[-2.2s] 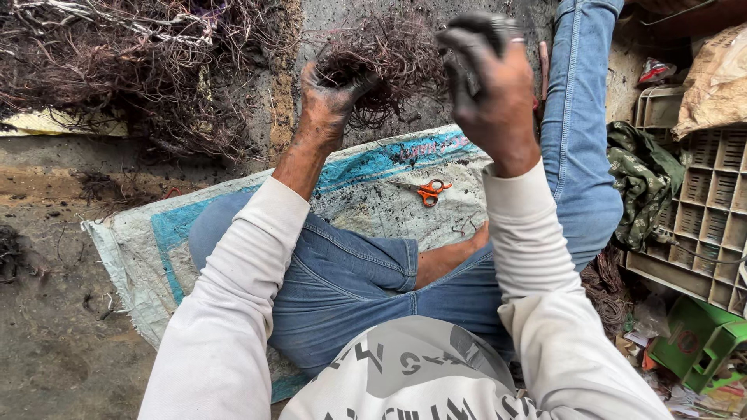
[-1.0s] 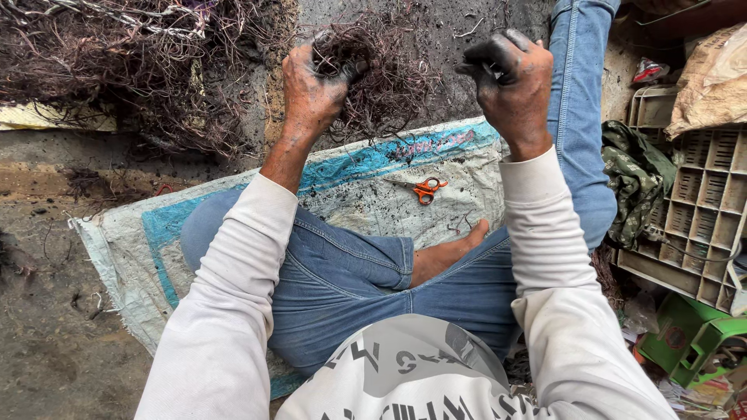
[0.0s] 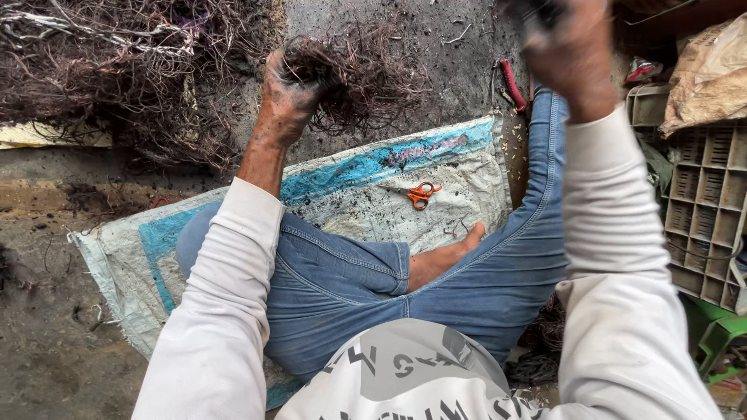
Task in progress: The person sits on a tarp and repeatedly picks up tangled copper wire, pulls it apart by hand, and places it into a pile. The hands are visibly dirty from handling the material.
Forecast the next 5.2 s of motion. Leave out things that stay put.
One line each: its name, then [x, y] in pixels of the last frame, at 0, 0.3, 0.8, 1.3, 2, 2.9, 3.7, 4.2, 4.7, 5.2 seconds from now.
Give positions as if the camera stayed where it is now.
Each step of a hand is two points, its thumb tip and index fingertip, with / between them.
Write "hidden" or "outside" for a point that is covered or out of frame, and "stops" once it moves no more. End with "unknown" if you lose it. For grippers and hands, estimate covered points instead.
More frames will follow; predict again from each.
tangled copper wire bundle: [350, 75] [355, 72] [362, 68] [368, 65] [356, 66] [363, 86] [358, 84] [354, 85] [356, 79] [351, 79]
left hand: [342, 83]/[318, 55] [341, 79]/[327, 59] [347, 75]/[331, 50] [344, 66]/[300, 39] [336, 62]/[303, 37] [325, 100]/[327, 72] [322, 94]/[342, 87] [326, 98]/[334, 85] [318, 71]/[310, 50] [321, 66]/[305, 44]
right hand: [525, 4]/[519, 1] [413, 78]/[404, 63] [426, 53]/[427, 46] [459, 43]/[462, 21] [492, 35]/[516, 6] [445, 61]/[439, 40] [472, 20]/[472, 14] [455, 53]/[456, 31] [457, 45]/[453, 53] [435, 67]/[437, 66]

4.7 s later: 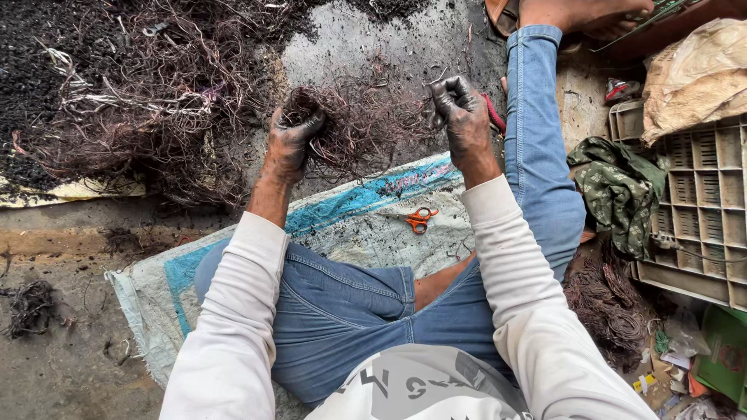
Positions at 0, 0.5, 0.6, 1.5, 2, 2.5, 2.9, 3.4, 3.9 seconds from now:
tangled copper wire bundle: [353, 124] [347, 124] [353, 121] [359, 110] [356, 111] [353, 106] [358, 108] [339, 97] [330, 99]
left hand: [318, 120]/[312, 104] [320, 116]/[308, 100] [321, 114]/[303, 99] [324, 109]/[312, 105] [319, 107]/[297, 113] [335, 114]/[335, 106] [360, 127]/[346, 104] [341, 119]/[293, 114] [338, 118]/[288, 101]
right hand: [438, 87]/[435, 94] [419, 107]/[421, 105] [428, 98]/[432, 97] [385, 129]/[394, 119] [456, 108]/[458, 92] [392, 168]/[385, 139] [390, 172]/[368, 152] [375, 150]/[375, 137] [375, 133]/[369, 133]

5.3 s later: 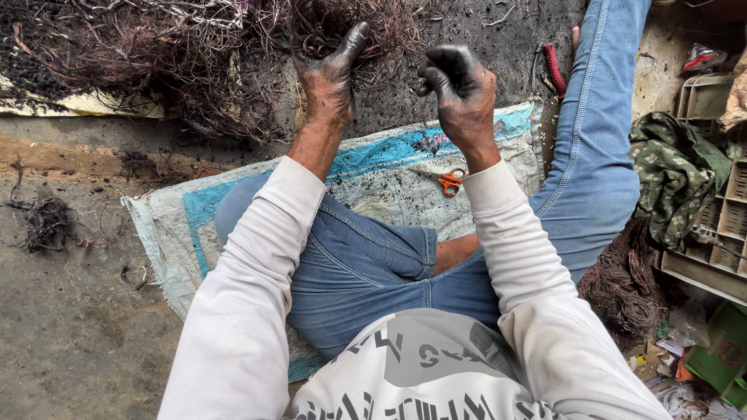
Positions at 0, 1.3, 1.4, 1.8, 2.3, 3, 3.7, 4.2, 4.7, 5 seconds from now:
left hand: [362, 45]/[306, 20] [356, 45]/[319, 33] [356, 44]/[308, 44] [356, 43]/[295, 47] [346, 39]/[302, 25] [349, 40]/[301, 17] [345, 44]/[324, 27] [346, 44]/[309, 26] [346, 44]/[309, 34] [347, 43]/[302, 34]
right hand: [424, 68]/[425, 54] [452, 57]/[452, 54] [456, 57]/[452, 58] [443, 64]/[443, 50] [429, 76]/[428, 71] [423, 72]/[430, 63] [420, 78]/[427, 67] [422, 75]/[434, 71] [421, 83]/[431, 69] [419, 82]/[432, 63]

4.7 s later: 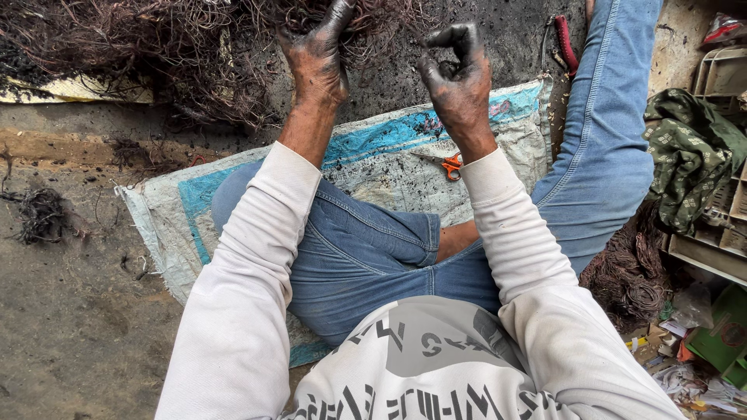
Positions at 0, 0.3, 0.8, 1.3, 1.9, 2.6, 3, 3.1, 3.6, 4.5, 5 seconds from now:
left hand: [343, 21]/[304, 11] [344, 20]/[297, 11] [342, 21]/[324, 8] [349, 17]/[326, 3] [336, 14]/[289, 25] [336, 16]/[281, 23] [335, 16]/[289, 13] [335, 16]/[292, 13] [335, 17]/[286, 8] [325, 9]/[306, 6] [332, 14]/[297, 5]
right hand: [423, 62]/[433, 47] [421, 61]/[434, 40] [436, 59]/[460, 9] [415, 69]/[446, 9] [436, 90]/[431, 63] [415, 112]/[419, 84] [418, 111]/[415, 103] [422, 109]/[417, 104] [418, 108]/[423, 99] [427, 111]/[419, 86] [429, 110]/[430, 70]

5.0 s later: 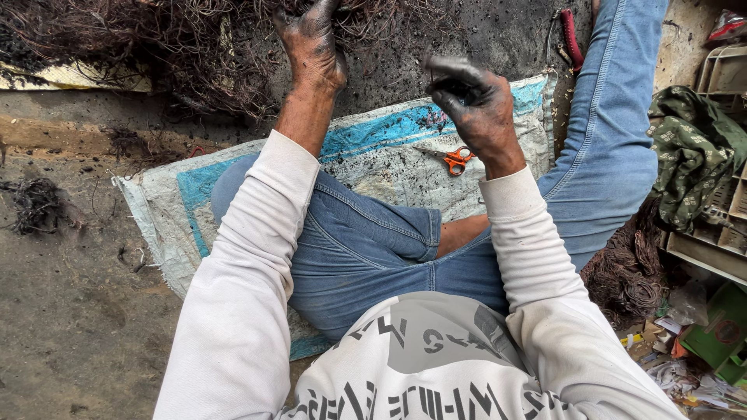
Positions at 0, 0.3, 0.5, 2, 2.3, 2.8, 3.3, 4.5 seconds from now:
tangled copper wire bundle: [350, 9] [348, 9] [350, 6] [381, 9] outside outside outside outside
left hand: [331, 2]/outside [337, 2]/outside outside [370, 22]/outside [372, 34]/outside outside outside [355, 19]/outside
right hand: [430, 100]/[432, 60] [428, 88]/[440, 45] [429, 91]/[450, 29] [459, 41]/[476, 5] [390, 35]/[402, 13] outside outside [480, 35]/outside

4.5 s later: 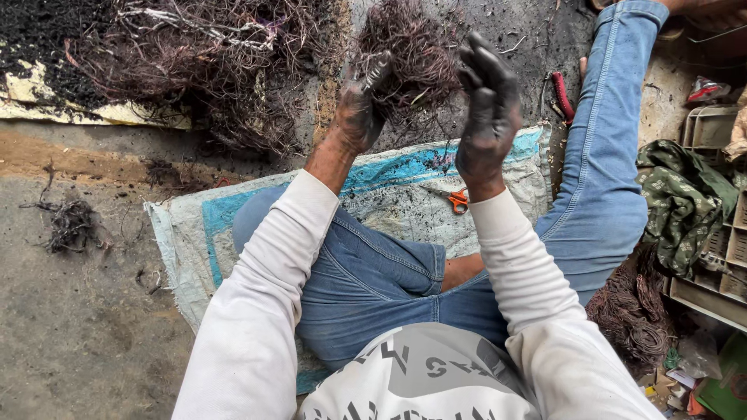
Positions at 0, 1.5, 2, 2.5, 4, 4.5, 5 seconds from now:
tangled copper wire bundle: [406, 56] [394, 65] [405, 61] [411, 49] [405, 79] [408, 70] [385, 63]
left hand: [375, 78]/[374, 51] [345, 65]/[369, 61] [378, 75]/[381, 61] [387, 97]/[413, 59] [395, 81]/[400, 69] [386, 70]/[390, 65] [401, 97]/[387, 49]
right hand: [484, 99]/[474, 61] [510, 144]/[500, 123] [501, 81]/[506, 51] [416, 78]/[442, 29] [526, 117]/[524, 64] [430, 136]/[441, 113] [391, 112]/[403, 96]

